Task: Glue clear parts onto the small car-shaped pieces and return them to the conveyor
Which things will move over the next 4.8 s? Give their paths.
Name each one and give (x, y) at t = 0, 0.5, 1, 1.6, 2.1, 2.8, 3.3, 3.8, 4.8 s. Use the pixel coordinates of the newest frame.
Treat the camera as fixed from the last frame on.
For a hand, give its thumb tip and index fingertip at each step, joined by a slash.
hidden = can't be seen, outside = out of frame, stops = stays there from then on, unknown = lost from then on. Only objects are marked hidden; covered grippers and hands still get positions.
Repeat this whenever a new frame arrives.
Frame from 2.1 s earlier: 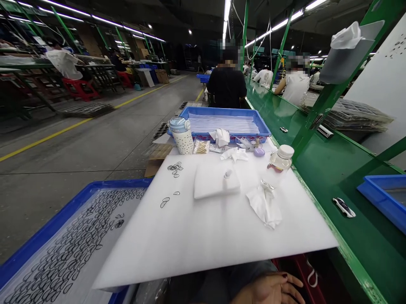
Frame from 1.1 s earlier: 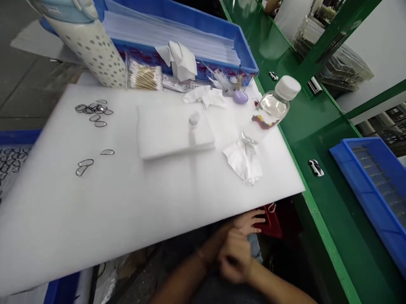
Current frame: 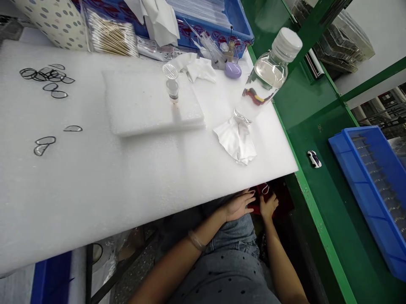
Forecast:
black and white toy car body: (314, 159) (314, 159) (319, 164) (191, 180) (202, 186) (197, 178) stops
glue syringe: (172, 86) (172, 86) (172, 86) (172, 86) (222, 121) (245, 153) (243, 158) (245, 167) (169, 74)
left hand: (255, 193)/(252, 183) (255, 194)/(256, 184) (250, 233)/(259, 216) (194, 191)/(197, 168) (206, 191)/(208, 170) (203, 182)/(204, 169) (202, 183)/(204, 168) (201, 183)/(204, 166) (192, 189)/(204, 170)
right hand: (263, 194)/(270, 192) (279, 196)/(278, 193) (321, 168)/(330, 162) (183, 118)/(187, 104) (203, 128)/(198, 127) (286, 130)/(241, 171) (277, 135)/(238, 172) (277, 149)/(235, 181) (237, 112)/(234, 120)

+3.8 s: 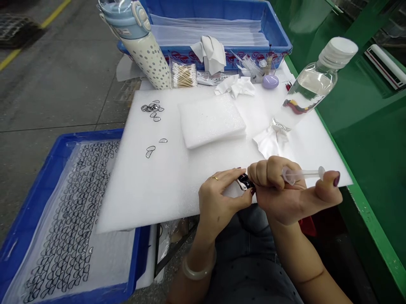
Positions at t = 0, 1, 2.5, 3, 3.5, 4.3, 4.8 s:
glue syringe: (293, 176) (225, 99) stops
clear bottle with white cap: (313, 84) (313, 84) (317, 86) (314, 91) (312, 96) (308, 94) (308, 94)
crumpled white tissue: (271, 138) (272, 148) (337, 62) (344, 62) (350, 61) (259, 205) (251, 178)
small clear black-rimmed window part: (149, 154) (149, 154) (149, 154) (149, 154) (149, 147) (248, 181) (227, 184)
left hand: (244, 187)/(246, 172) (235, 191)/(246, 175) (220, 176)/(226, 181) (222, 176)/(229, 173) (144, 150)/(154, 151) (248, 183)/(250, 174) (222, 184)/(229, 179)
right hand: (334, 161)/(283, 188) (280, 122)/(274, 130) (328, 67)/(346, 42) unknown

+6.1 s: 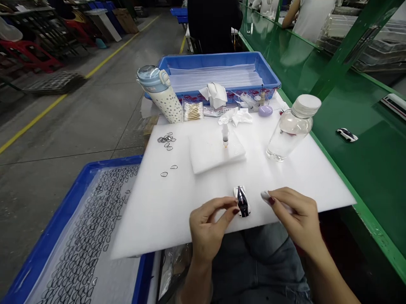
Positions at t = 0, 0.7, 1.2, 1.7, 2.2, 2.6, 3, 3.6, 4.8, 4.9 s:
black and white toy car body: (242, 201) (241, 200) (242, 201) (242, 201) (244, 202) (245, 202) (246, 204) (246, 203) (367, 180) (371, 182)
crumpled white tissue: (266, 196) (254, 200) (252, 200) (252, 200) (263, 203) (262, 202) (266, 201) (283, 201) (296, 174) (296, 174)
left hand: (238, 206)/(235, 199) (241, 208)/(243, 197) (238, 206)/(241, 193) (237, 205)/(240, 193) (242, 213)/(246, 188) (238, 205)/(241, 191) (238, 206)/(243, 188) (237, 207)/(240, 194) stops
right hand: (273, 199)/(264, 197) (254, 202)/(249, 200) (251, 203)/(249, 201) (251, 202)/(249, 201) (256, 202)/(251, 200) (255, 202)/(251, 200) (261, 200)/(255, 198) (273, 200)/(266, 195) (368, 184)/(377, 171) (375, 185)/(381, 177)

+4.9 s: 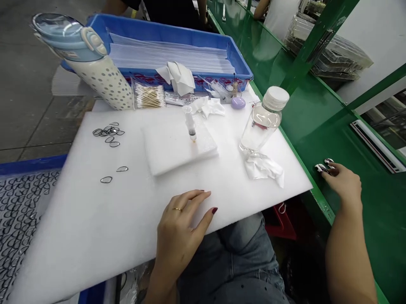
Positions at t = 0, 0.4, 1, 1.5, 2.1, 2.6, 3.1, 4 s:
black and white toy car body: (323, 169) (334, 185) stops
black and white toy car body: (329, 162) (336, 168) (195, 211) (214, 213) (212, 211) (214, 208) (215, 207) (217, 205)
glue syringe: (190, 124) (190, 124) (190, 124) (197, 126) (247, 180) (249, 188) (250, 190) (250, 199)
left hand: (210, 206)/(210, 194) (210, 205)/(210, 196) (200, 203)/(194, 186) (215, 222)/(220, 201) (223, 211)/(219, 194) (220, 208)/(218, 193) stops
right hand: (325, 171)/(329, 164) (334, 166)/(338, 166) (210, 200)/(199, 203) (192, 135)/(192, 141) (281, 178)/(240, 198) (269, 167)/(248, 202) (273, 170)/(247, 204) (273, 184)/(245, 214)

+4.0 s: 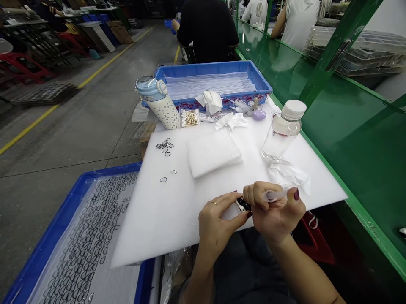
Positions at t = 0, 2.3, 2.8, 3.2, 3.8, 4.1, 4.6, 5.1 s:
glue syringe: (273, 196) (224, 147) stops
crumpled white tissue: (290, 175) (290, 175) (290, 175) (290, 175) (290, 175) (290, 175) (273, 168) (281, 170)
small clear black-rimmed window part: (173, 172) (173, 172) (173, 172) (173, 172) (173, 172) (180, 179) (194, 191) (211, 205)
left hand: (244, 209)/(242, 196) (174, 192)/(180, 193) (191, 205)/(195, 202) (170, 185)/(173, 185) (174, 174)/(177, 170) (170, 170)/(176, 172) (184, 210)/(202, 202) (209, 209)/(214, 202)
right hand: (291, 180)/(269, 210) (254, 220)/(266, 218) (254, 212)/(272, 216) (263, 217)/(282, 223) (295, 213)/(303, 223) (304, 184)/(296, 183) (276, 163)/(272, 164) (282, 173)/(281, 173)

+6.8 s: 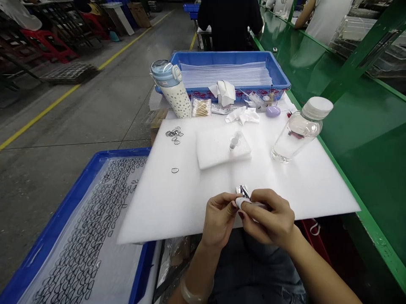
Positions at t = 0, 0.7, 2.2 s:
crumpled white tissue: (244, 203) (260, 203) (258, 199)
small clear black-rimmed window part: (235, 203) (237, 210) (244, 202)
left hand: (240, 203)/(239, 200) (235, 211)/(234, 204) (245, 206)/(245, 198)
right hand: (246, 210)/(240, 207) (264, 208)/(255, 205) (255, 202)/(252, 201)

